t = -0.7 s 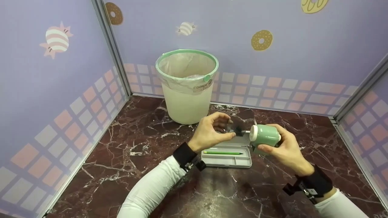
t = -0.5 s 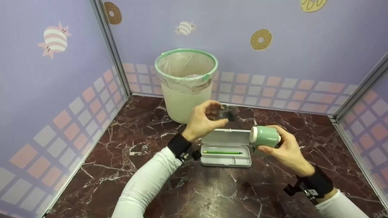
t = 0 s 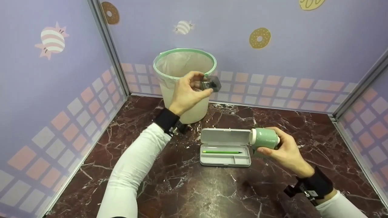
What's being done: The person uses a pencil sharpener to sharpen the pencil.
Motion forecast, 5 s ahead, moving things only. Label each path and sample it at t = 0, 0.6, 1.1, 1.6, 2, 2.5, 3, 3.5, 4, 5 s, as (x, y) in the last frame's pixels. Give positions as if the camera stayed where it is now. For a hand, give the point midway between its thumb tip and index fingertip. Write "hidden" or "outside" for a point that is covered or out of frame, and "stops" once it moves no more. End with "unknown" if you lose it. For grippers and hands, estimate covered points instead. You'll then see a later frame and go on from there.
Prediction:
green pencil sharpener: (264, 139) (263, 140) (262, 141) (259, 144) stops
translucent gray shavings drawer: (209, 84) (183, 61) (178, 64) (183, 64) hidden hidden hidden hidden (188, 63) (187, 66)
left hand: (206, 82) (180, 58) (178, 62) (180, 64) (182, 61) (188, 60) (187, 58) (180, 57) (187, 63) (186, 63)
right hand: (257, 138) (256, 140) (254, 141) (253, 143) (252, 144) (248, 144) (249, 146) (250, 146) stops

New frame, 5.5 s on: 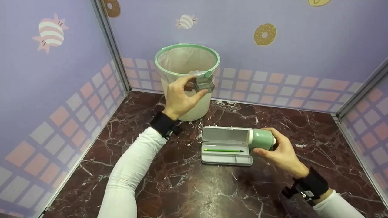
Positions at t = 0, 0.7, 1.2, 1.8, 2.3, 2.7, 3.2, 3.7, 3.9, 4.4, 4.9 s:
green pencil sharpener: (261, 140) (259, 139) (258, 139) (257, 140) (252, 143) (252, 145) (255, 143) (258, 144) (254, 143) (261, 142) (268, 145)
translucent gray shavings drawer: (202, 84) (228, 134) (233, 139) (236, 142) (234, 147) (234, 149) (239, 145) (243, 144) (239, 144) hidden hidden
left hand: (200, 83) (224, 128) (230, 135) (234, 139) (241, 146) (244, 148) (248, 142) (252, 142) (249, 143) (255, 140) (261, 141)
right hand: (254, 139) (253, 137) (251, 137) (250, 138) (246, 142) (245, 144) (249, 141) (251, 142) (250, 142) (257, 139) (262, 142)

